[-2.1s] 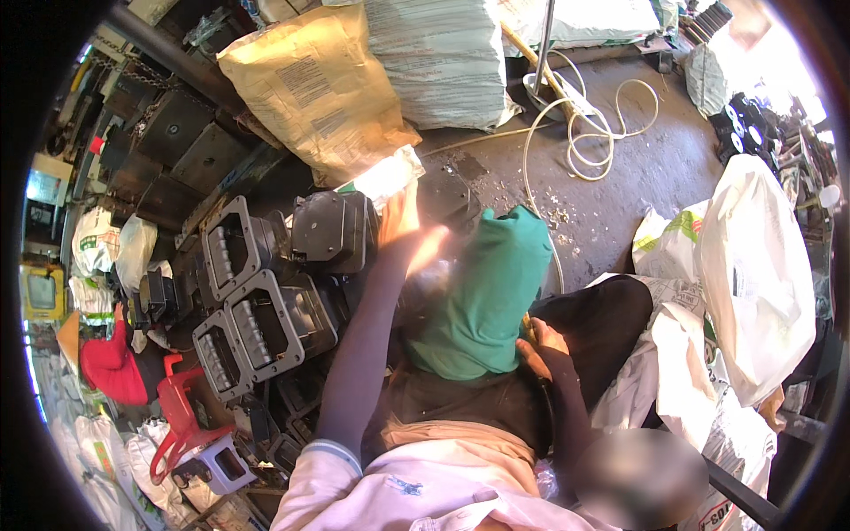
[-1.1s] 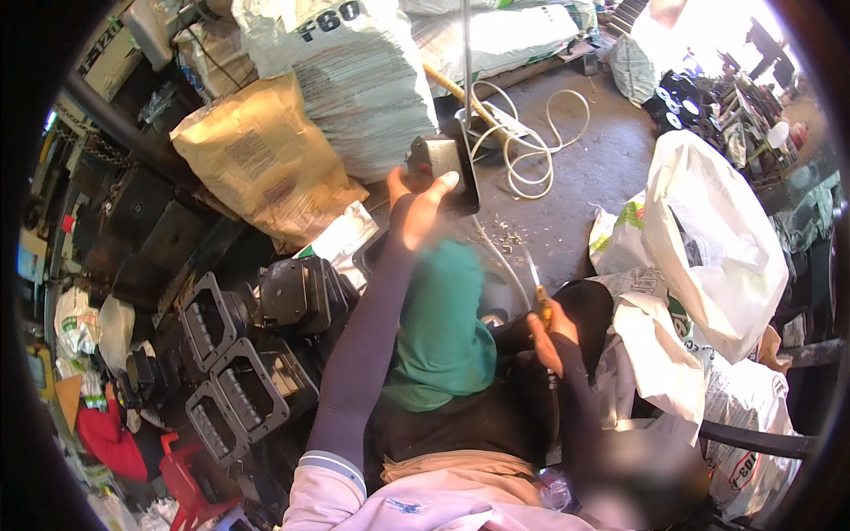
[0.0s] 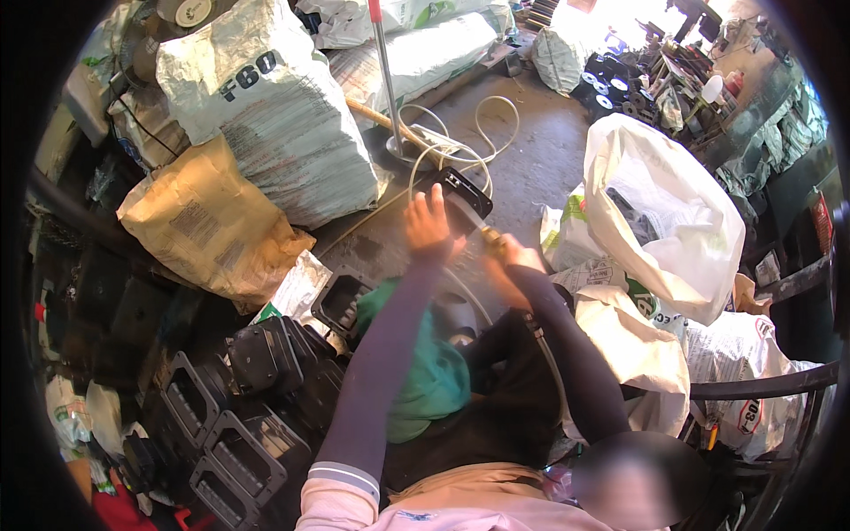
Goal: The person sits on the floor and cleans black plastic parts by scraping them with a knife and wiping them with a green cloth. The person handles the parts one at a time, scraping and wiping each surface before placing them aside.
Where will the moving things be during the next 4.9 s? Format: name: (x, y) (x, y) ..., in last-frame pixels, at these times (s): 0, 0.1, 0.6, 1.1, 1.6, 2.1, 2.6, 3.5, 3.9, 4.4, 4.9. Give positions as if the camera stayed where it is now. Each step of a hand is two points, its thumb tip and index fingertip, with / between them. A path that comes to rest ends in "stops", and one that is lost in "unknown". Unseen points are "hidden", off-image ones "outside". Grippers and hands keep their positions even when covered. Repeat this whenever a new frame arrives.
black plastic handle housing: (454, 199) (454, 201) (447, 197) (496, 234) (478, 237) (455, 212) (474, 226) (469, 224) (474, 231) (464, 220) (444, 215)
brass air blow gun with hose: (493, 239) (502, 232) (515, 258) (545, 233) (516, 244) (518, 282) (540, 255) (533, 261) (527, 255) (537, 251) (501, 272)
left hand: (461, 233)/(436, 183) (460, 235)/(437, 185) (453, 227)/(417, 182) (488, 271)/(476, 207) (478, 246)/(450, 226) (466, 230)/(414, 180) (484, 267)/(497, 210) (491, 255)/(504, 239) (491, 263)/(505, 251) (485, 253)/(498, 227) (440, 206)/(425, 212)
right hand: (493, 248)/(503, 237) (497, 249)/(507, 238) (509, 278)/(517, 266) (531, 251)/(538, 228) (511, 262)/(520, 238) (514, 296)/(527, 283) (528, 278)/(539, 263) (526, 280)/(537, 269) (525, 273)/(535, 259) (528, 267)/(540, 255) (494, 296)/(507, 284)

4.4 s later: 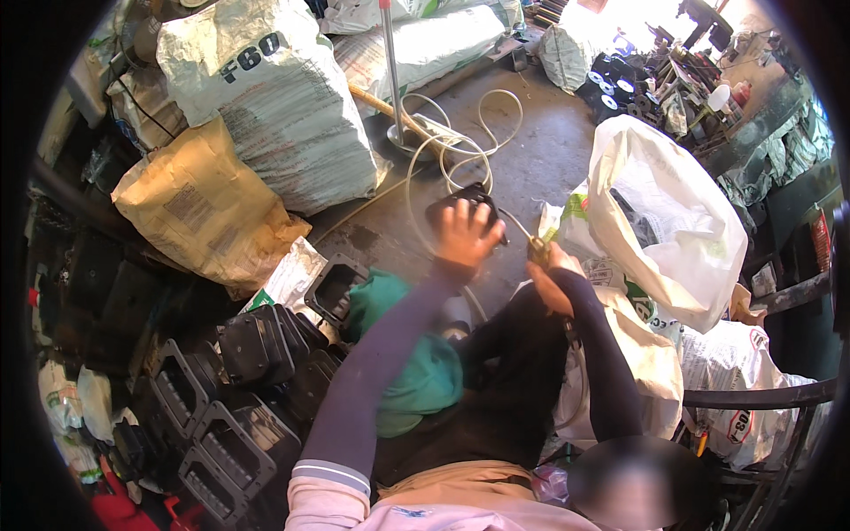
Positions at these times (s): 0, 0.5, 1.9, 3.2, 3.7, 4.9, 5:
black plastic handle housing: (464, 212) (444, 207) (465, 210) (433, 203) (452, 209) (474, 230) (474, 232)
brass air blow gun with hose: (538, 248) (501, 268) (520, 243) (502, 279) (515, 254) (513, 250) (504, 259)
left hand: (484, 247)/(499, 221) (441, 198)/(424, 202) (476, 235)/(443, 179) (440, 209)/(390, 198) (463, 237)/(429, 182) (486, 249)/(501, 227) (490, 248)/(505, 229)
right hand: (528, 265)/(541, 253) (492, 293)/(506, 280) (512, 255)/(525, 243) (491, 304)/(500, 286) (503, 274)/(514, 265) (508, 270)/(515, 260) (501, 273)/(511, 266)

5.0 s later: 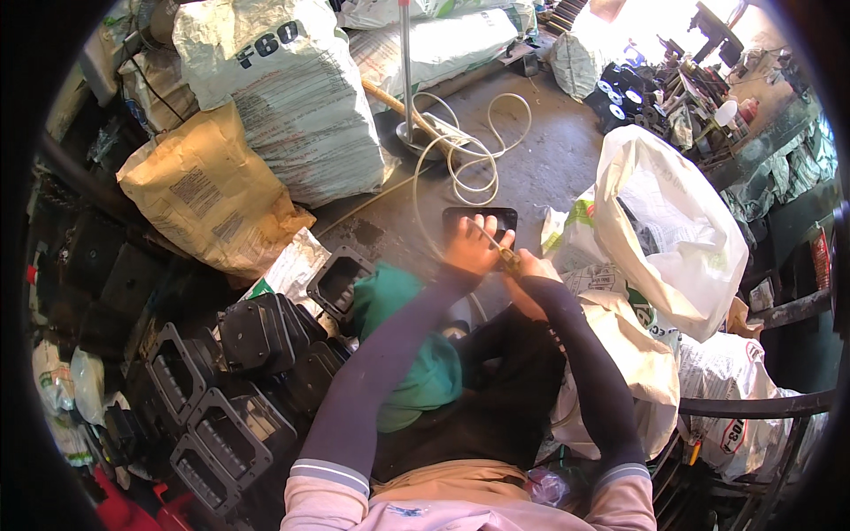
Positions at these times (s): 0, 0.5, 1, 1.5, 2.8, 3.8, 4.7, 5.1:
black plastic handle housing: (481, 231) (450, 206) (432, 201) (433, 196) (453, 207) (424, 188) (457, 194) (457, 195)
brass air blow gun with hose: (510, 259) (503, 269) (490, 277) (501, 273) (518, 233) (500, 279) (479, 232) (476, 237)
left hand: (496, 248)/(512, 230) (452, 206)/(406, 201) (403, 186)/(425, 184) (393, 193)/(419, 182) (409, 205)/(434, 192) (420, 198)/(423, 192) (443, 211)/(438, 200) (445, 213)/(440, 202)
right hand: (507, 273)/(517, 267) (498, 285)/(507, 271) (484, 291)/(496, 280) (490, 289)/(498, 280) (502, 239)/(507, 238) (487, 294)/(502, 287) (470, 245)/(484, 237) (469, 256)/(485, 245)

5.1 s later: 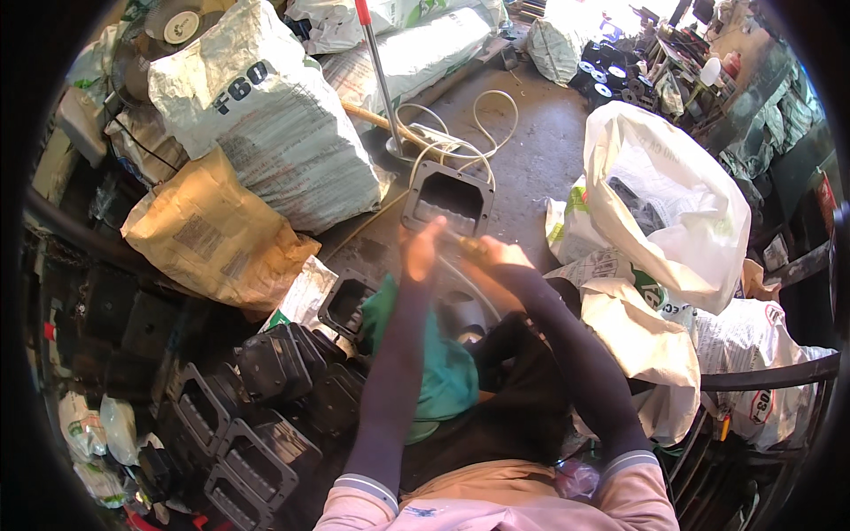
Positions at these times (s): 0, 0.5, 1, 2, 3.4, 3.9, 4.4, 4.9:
black plastic handle housing: (448, 203) (450, 202) (415, 195) (449, 218) (445, 232) (449, 226) (457, 233) (457, 232)
brass air blow gun with hose: (469, 244) (479, 242) (493, 257) (503, 254) (495, 277) (512, 249) (514, 250) (492, 264)
left hand: (439, 223)/(432, 213) (434, 217)/(429, 209) (400, 211)/(392, 202) (391, 205)/(431, 201) (413, 208)/(411, 215) (404, 207)/(419, 212) (412, 206)/(443, 212) (415, 206)/(429, 205)
right hand: (464, 264)/(480, 250) (468, 263)/(482, 247) (479, 274)/(491, 261) (493, 262)/(501, 278) (501, 291)/(513, 285) (502, 258)/(511, 269) (499, 265)/(510, 280) (484, 287)/(505, 274)

